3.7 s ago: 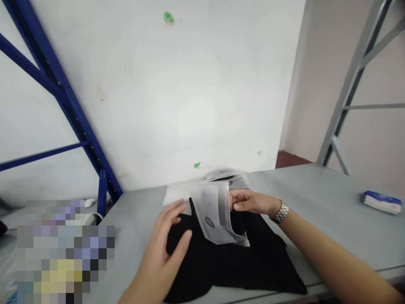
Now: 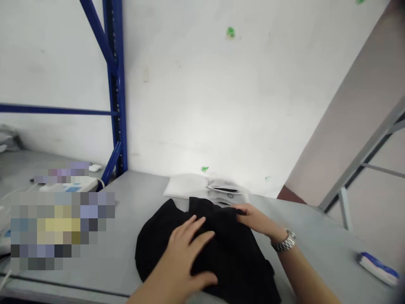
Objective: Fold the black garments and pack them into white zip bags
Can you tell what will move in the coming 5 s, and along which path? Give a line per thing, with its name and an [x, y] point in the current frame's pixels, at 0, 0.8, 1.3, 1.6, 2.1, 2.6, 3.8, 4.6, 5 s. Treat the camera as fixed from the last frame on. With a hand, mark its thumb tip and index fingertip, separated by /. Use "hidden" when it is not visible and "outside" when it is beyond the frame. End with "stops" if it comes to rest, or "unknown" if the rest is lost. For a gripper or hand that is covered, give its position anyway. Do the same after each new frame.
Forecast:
black garment: [212, 241] [221, 246] [230, 246] [223, 237] stops
frosted white zip bag: [227, 189] [227, 189] [227, 189] [227, 189] [227, 189] [226, 188] [221, 245] [192, 174] [191, 186]
black garment: hidden [230, 189] [230, 189] [230, 189] [230, 189] [226, 188] [220, 234] [268, 188] [247, 191]
left hand: [210, 277]/[215, 236] [160, 230]/[157, 223] [203, 230]/[209, 233] [195, 196]/[197, 192] [203, 238]/[208, 221] [202, 237]/[207, 222] [205, 212]/[204, 201] [176, 174]/[173, 172] [203, 194]/[201, 185]
right hand: [233, 218]/[230, 224] [254, 249]/[234, 223] [246, 220]/[244, 222] [249, 234]/[240, 218] [242, 203]/[237, 191] [242, 192]/[239, 192] [221, 213]/[219, 222] [272, 190]/[277, 186] [254, 192]/[254, 187]

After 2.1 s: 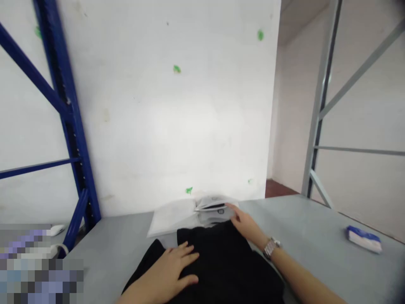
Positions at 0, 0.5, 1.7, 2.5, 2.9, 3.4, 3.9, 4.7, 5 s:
frosted white zip bag: [215, 208] [214, 205] [219, 281] [177, 201] [179, 215] [175, 221] stops
black garment: [215, 206] [213, 206] [213, 266] [251, 193] [235, 203] [206, 237] [182, 266] [187, 277] [184, 291]
left hand: [198, 280]/[202, 254] [197, 279]/[201, 254] [193, 244]/[192, 231] [158, 208]/[154, 206] [193, 220]/[189, 211] [213, 254]/[205, 221] [166, 216]/[169, 217] [173, 224]/[178, 227] [171, 233]/[173, 241]
right hand: [232, 217]/[225, 205] [229, 205]/[227, 206] [211, 239]/[212, 251] [255, 195]/[257, 189] [239, 202]/[238, 196] [213, 236]/[210, 232] [225, 217]/[221, 210] [233, 231]/[223, 219] [217, 240]/[219, 234]

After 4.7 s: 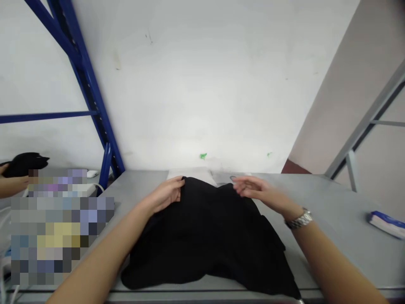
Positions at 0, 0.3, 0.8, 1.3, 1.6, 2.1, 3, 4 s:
black garment: [206, 224] [200, 234] [204, 238] [216, 233] [231, 232] [229, 247] stops
frosted white zip bag: [228, 178] [228, 178] [228, 178] [228, 178] [228, 178] [232, 176] [215, 208] [227, 218]
black garment: hidden hidden hidden hidden hidden [230, 177] [215, 210] [231, 218]
left hand: [188, 181]/[191, 184] [186, 188]/[187, 195] [168, 211]/[166, 208] [183, 200]/[185, 188] [212, 262]/[221, 223] [206, 193]/[202, 192] [206, 192]/[204, 189] [205, 184]/[204, 184]
right hand: [248, 194]/[237, 184] [227, 200]/[229, 195] [239, 186]/[240, 186] [242, 180]/[247, 167] [246, 184]/[245, 177] [248, 177]/[252, 181] [237, 180]/[236, 179] [235, 237]/[227, 224]

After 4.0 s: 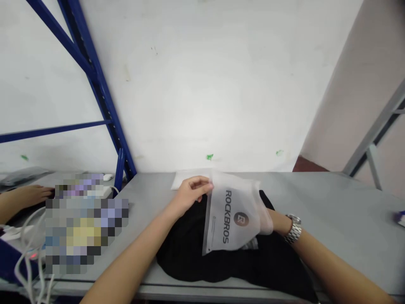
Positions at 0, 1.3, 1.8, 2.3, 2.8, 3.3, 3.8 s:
frosted white zip bag: [234, 215] [196, 178] stops
black garment: [239, 217] [247, 185] [226, 193] [227, 211] [228, 221] [224, 224] [226, 220]
left hand: [212, 183]/[211, 183] [201, 181]/[201, 179] [221, 200]/[210, 183] [196, 177]/[201, 181] [184, 187]/[184, 175] [184, 197]/[193, 184] [158, 216]/[157, 199]
right hand: [244, 235]/[236, 222] [244, 181]/[246, 181] [241, 192]/[239, 192] [250, 197]/[243, 185] [250, 182]/[249, 185] [250, 176]/[250, 182] [265, 178]/[262, 179]

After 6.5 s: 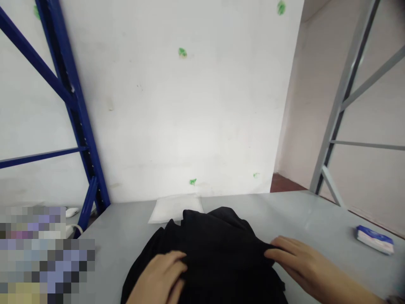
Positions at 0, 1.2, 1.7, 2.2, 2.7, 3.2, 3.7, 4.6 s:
black garment: [212, 258] hidden [212, 274] [211, 279] [214, 273] [212, 282] [210, 279] [215, 283]

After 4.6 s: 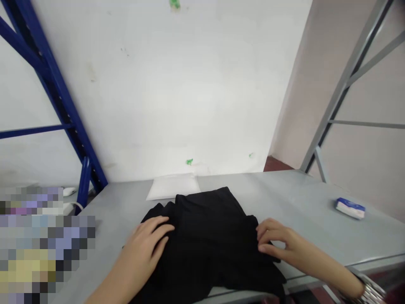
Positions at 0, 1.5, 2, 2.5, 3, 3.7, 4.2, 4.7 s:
frosted white zip bag: [173, 186] [173, 186] [173, 186] [173, 186] [173, 186] [183, 171] [176, 225] [162, 215]
black garment: [209, 245] [175, 229] [170, 229] [194, 241] [196, 252] [219, 243] stops
left hand: [163, 235]/[168, 228] [197, 235]/[190, 227] [174, 238]/[174, 227] [181, 246]/[165, 221] [201, 261]/[199, 242] [169, 179]/[170, 175] [175, 209]/[171, 214] [176, 229]/[184, 219]
right hand: [260, 239]/[262, 247] [215, 224]/[213, 198] [189, 235]/[187, 219] [197, 238]/[194, 219] [200, 255]/[201, 228] [228, 226]/[218, 224] [228, 227]/[226, 217] [221, 232]/[220, 218]

